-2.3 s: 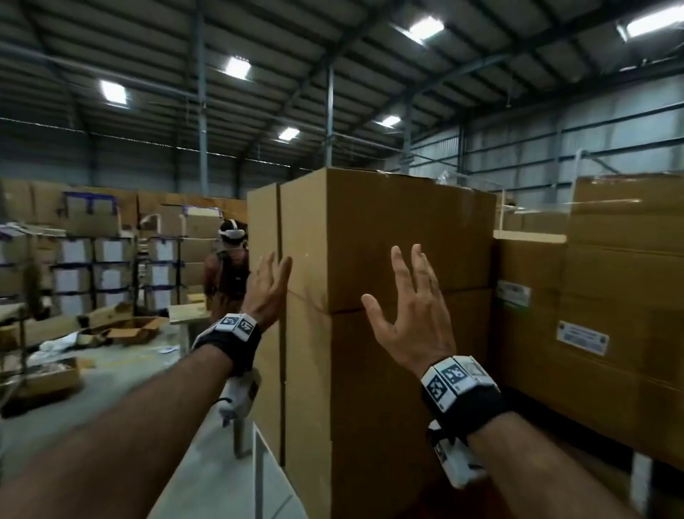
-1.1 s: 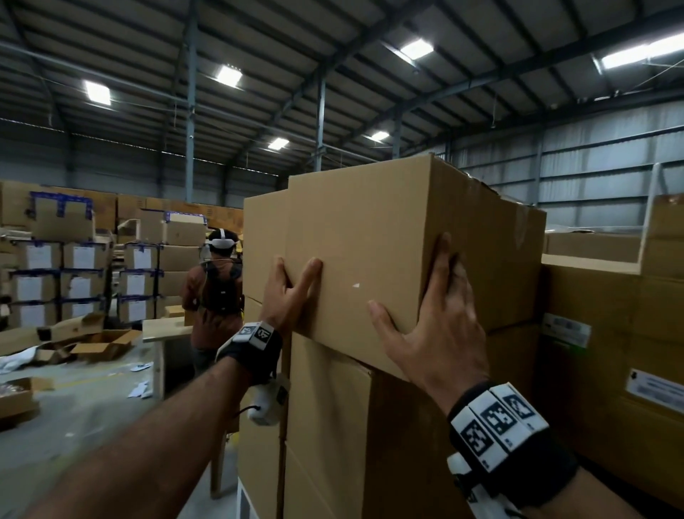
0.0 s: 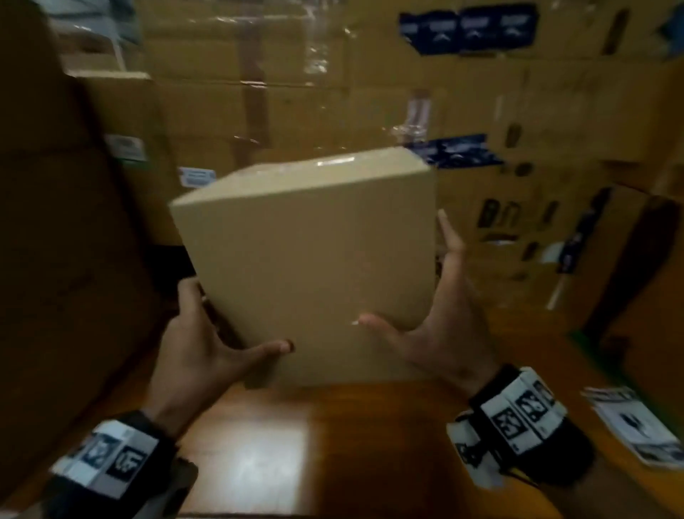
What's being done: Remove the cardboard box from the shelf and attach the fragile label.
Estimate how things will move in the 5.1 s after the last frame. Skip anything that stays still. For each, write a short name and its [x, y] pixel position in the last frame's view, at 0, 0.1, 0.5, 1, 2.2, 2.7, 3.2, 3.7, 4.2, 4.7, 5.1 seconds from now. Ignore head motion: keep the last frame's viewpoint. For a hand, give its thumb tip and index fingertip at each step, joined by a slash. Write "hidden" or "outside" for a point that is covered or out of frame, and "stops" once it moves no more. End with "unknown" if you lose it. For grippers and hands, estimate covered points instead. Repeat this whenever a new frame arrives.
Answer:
plain cardboard box: [315, 268] [368, 298] [462, 346] [475, 338] [497, 321] stops
fragile label: [635, 425] [635, 425] [635, 425] [635, 425] [636, 420] [640, 421] [634, 417] [600, 429] [551, 400] [527, 395] [523, 397]
left hand: [287, 352]/[228, 283] [337, 378]/[288, 317] [415, 410]/[390, 377] [447, 373]/[417, 312] [613, 458]/[592, 438] [615, 448]/[607, 442] [625, 414]/[611, 429] [578, 409]/[566, 403] [538, 400]/[542, 405] [508, 389]/[523, 402] [496, 389]/[509, 397]
right hand: [361, 322]/[444, 212] [410, 354]/[487, 251] [494, 402]/[569, 327] [520, 397]/[574, 330] [627, 441]/[649, 446] [636, 437]/[653, 445] [644, 435]/[642, 431] [621, 445]/[618, 434] [564, 430]/[551, 394] [530, 417]/[523, 397] [522, 414]/[515, 392]

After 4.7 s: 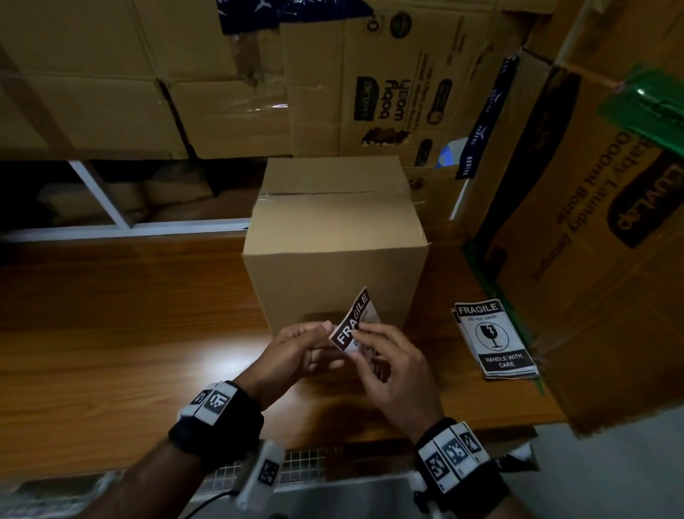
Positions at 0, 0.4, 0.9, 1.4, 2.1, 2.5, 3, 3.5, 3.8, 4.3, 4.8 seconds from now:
fragile label: [360, 330] [350, 332] [342, 332] [347, 332] [341, 333] [338, 334] [337, 330] [342, 325] [338, 327] [335, 399] [295, 388]
left hand: [333, 327]/[350, 339] [318, 329]/[338, 334] [315, 330]/[332, 339] [317, 331]/[335, 336] [314, 331]/[324, 336] [311, 336]/[320, 343] [309, 340]/[316, 345] [305, 348]/[302, 355] [306, 345]/[300, 339] [306, 350]/[319, 351] [300, 350]/[299, 348]
right hand: [356, 354]/[355, 332] [343, 353]/[343, 328] [336, 356]/[331, 330] [340, 353]/[335, 329] [329, 352]/[329, 333] [327, 355]/[325, 338] [320, 351]/[321, 340] [325, 348]/[321, 329] [325, 350]/[315, 340] [329, 351]/[322, 341] [336, 362]/[330, 359]

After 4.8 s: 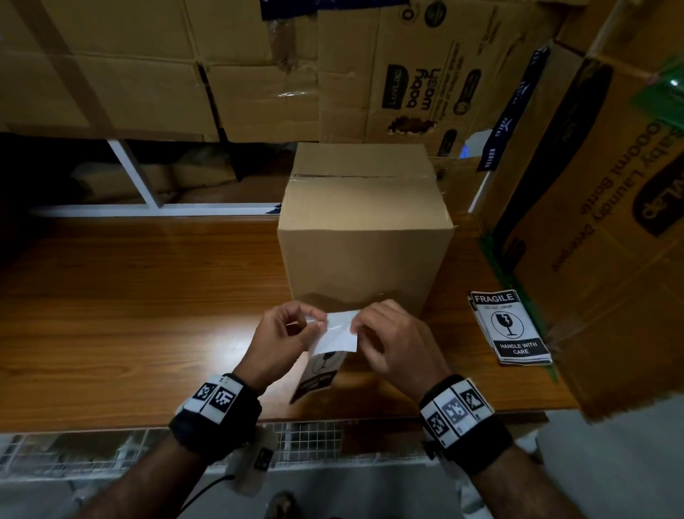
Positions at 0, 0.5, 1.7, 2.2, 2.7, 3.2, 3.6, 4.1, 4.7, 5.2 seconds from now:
fragile label: [326, 353] [328, 339] [311, 350] [317, 338] [328, 322] [340, 323] [347, 326] [335, 325] [337, 312] [351, 306]
white label backing paper: hidden hidden [273, 327] [279, 329] [280, 321] [276, 315] [274, 310] [273, 292] [265, 290] [265, 290]
left hand: [327, 323]/[325, 321] [319, 332]/[314, 317] [273, 341]/[269, 325] [273, 320]/[269, 304] [282, 310]/[277, 296] [286, 325]/[285, 316] [294, 334]/[288, 307] [285, 312]/[284, 285] [267, 278]/[270, 252] [344, 291]/[345, 282]
right hand: [361, 335]/[356, 331] [357, 343]/[348, 340] [352, 339]/[339, 333] [356, 336]/[347, 327] [357, 322]/[354, 309] [366, 317]/[364, 305] [373, 319]/[370, 309] [361, 321]/[359, 313] [360, 304]/[356, 298] [368, 287]/[363, 280]

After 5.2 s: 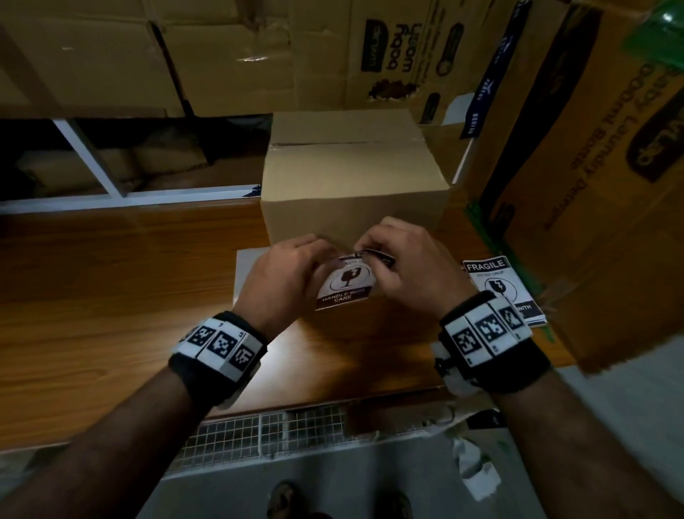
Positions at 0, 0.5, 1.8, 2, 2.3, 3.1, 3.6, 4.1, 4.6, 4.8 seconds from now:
fragile label: [348, 279] [356, 279] [357, 263] [353, 263] [356, 258] [355, 253] [355, 251] stops
left hand: [340, 264]/[340, 254] [334, 253]/[332, 251] [334, 239]/[316, 234] [335, 238]/[317, 231] [337, 234]/[321, 226] [339, 230]/[321, 223] [343, 230]/[321, 217] [333, 223]/[320, 183] [353, 221]/[320, 191] [355, 212]/[321, 192]
right hand: [365, 258]/[359, 250] [369, 283]/[378, 271] [371, 262]/[376, 263] [368, 263]/[383, 253] [372, 258]/[385, 256] [370, 256]/[385, 258] [369, 254]/[385, 259] [383, 254]/[403, 246] [368, 217]/[396, 181] [366, 208]/[396, 184]

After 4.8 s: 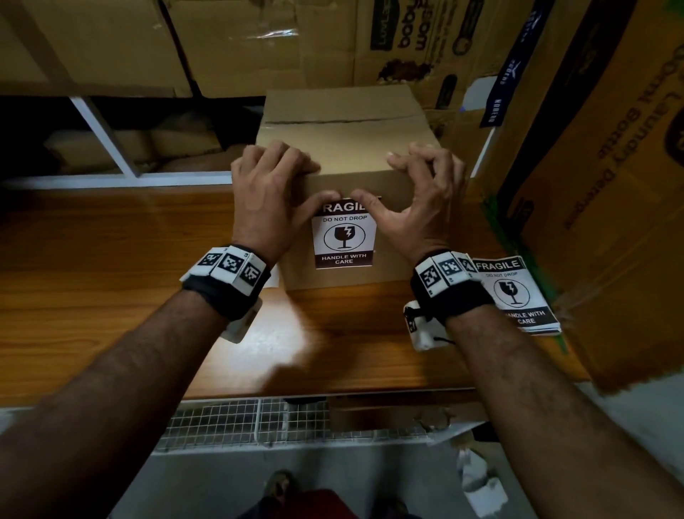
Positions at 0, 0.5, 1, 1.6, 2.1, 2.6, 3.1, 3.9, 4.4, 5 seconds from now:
plain cardboard box: [346, 184] [349, 183] [348, 180] [338, 172] [336, 170] [335, 169] [349, 178] [351, 174] [355, 163] [355, 154]
fragile label: [344, 233] [345, 232] [343, 229] [333, 223] [337, 221] [334, 218] [343, 202] [342, 167] [345, 151] [345, 137]
left hand: [341, 193]/[309, 172] [332, 203]/[306, 169] [314, 206]/[310, 159] [289, 194]/[309, 156] [294, 195]/[306, 159] [317, 217]/[301, 157] [317, 170]/[262, 113] [330, 97]/[267, 66] [309, 68]/[280, 64] [303, 54]/[284, 55]
right hand: [354, 191]/[391, 167] [378, 189]/[396, 160] [356, 253]/[371, 185] [336, 252]/[347, 193] [341, 266]/[314, 221] [360, 192]/[383, 139] [373, 173]/[452, 106] [376, 98]/[465, 38] [343, 149]/[354, 73] [339, 162]/[346, 109]

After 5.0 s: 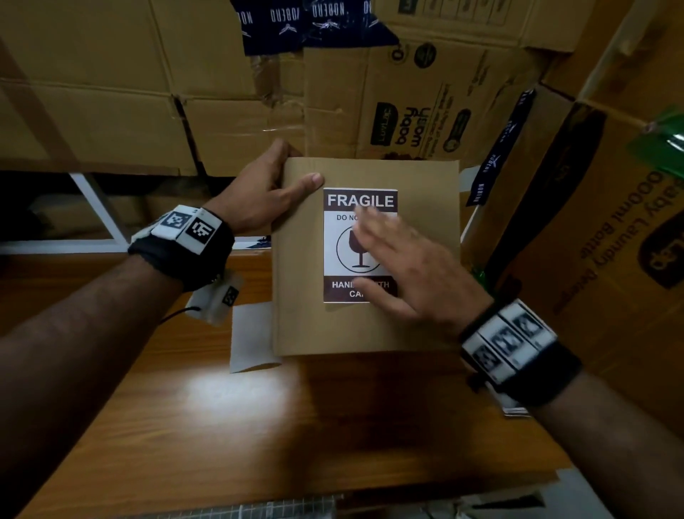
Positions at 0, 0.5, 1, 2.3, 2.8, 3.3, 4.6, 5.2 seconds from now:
plain cardboard box: [367, 257] [368, 254] [369, 259] [375, 257] [378, 262] [393, 280] [431, 260] [469, 256]
fragile label: [360, 246] [361, 242] [361, 249] [368, 245] [372, 252] [382, 289] [427, 298] [466, 295]
stack of fragile labels: [511, 401] [511, 401] [511, 401] [511, 401] [511, 401] hidden [517, 377] [531, 389]
left hand: [323, 174]/[301, 167] [321, 173]/[298, 169] [310, 167]/[299, 174] [347, 208]/[301, 176] [351, 219]/[301, 180] [361, 273]/[321, 206] [390, 282]/[379, 221] [416, 276]/[412, 220]
right hand: [358, 277]/[361, 221] [322, 297]/[331, 237] [319, 248]/[328, 187] [347, 326]/[360, 268] [351, 342]/[363, 283] [419, 293]/[496, 222] [503, 404]/[502, 378] [526, 286]/[555, 250]

